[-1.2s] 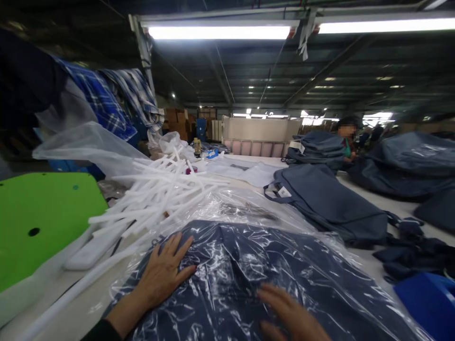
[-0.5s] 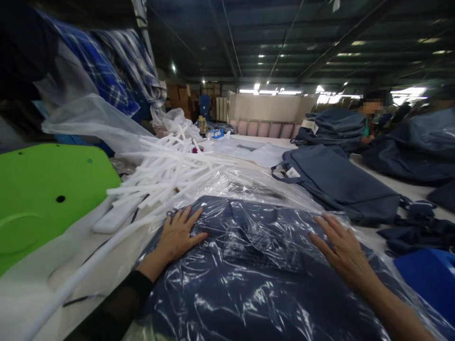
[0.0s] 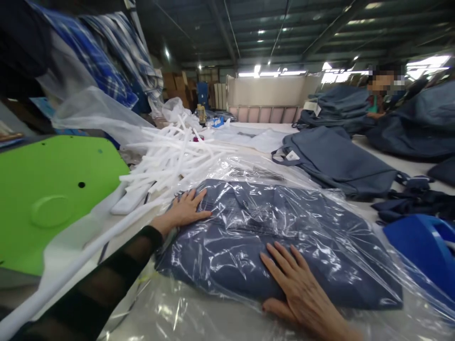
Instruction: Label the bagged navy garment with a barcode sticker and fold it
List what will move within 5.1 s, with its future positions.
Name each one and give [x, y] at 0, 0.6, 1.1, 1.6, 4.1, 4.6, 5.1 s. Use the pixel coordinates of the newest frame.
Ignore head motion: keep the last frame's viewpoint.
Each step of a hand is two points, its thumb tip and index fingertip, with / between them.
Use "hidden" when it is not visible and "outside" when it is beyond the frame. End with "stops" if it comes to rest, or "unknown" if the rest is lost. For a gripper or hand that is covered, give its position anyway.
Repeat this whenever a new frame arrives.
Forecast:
navy garment in clear plastic bag: [274, 242] [275, 246] [272, 238] [270, 233] [255, 227] [259, 229] [259, 231]
left hand: [212, 214]/[205, 193] [228, 288]/[240, 256] [222, 281]/[235, 270] [186, 254]/[200, 240] [268, 290]/[282, 272] [271, 296]/[283, 273] [265, 262]/[276, 265]
right hand: [264, 299]/[261, 256] [277, 285]/[264, 259] unknown

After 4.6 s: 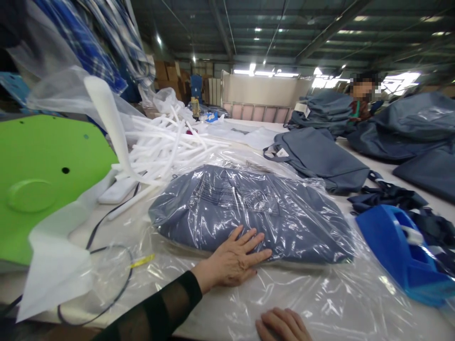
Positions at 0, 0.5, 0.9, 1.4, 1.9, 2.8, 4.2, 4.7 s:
navy garment in clear plastic bag: [250, 216] [250, 215] [253, 213] [236, 212] [234, 210] [232, 211] [234, 207] [229, 207]
left hand: [259, 274]/[271, 254] [255, 244]/[264, 247] [260, 223]/[260, 229] [261, 231]/[269, 226] [264, 232]/[268, 225] [266, 236]/[271, 218] [268, 238]/[272, 220] [268, 240]/[271, 220]

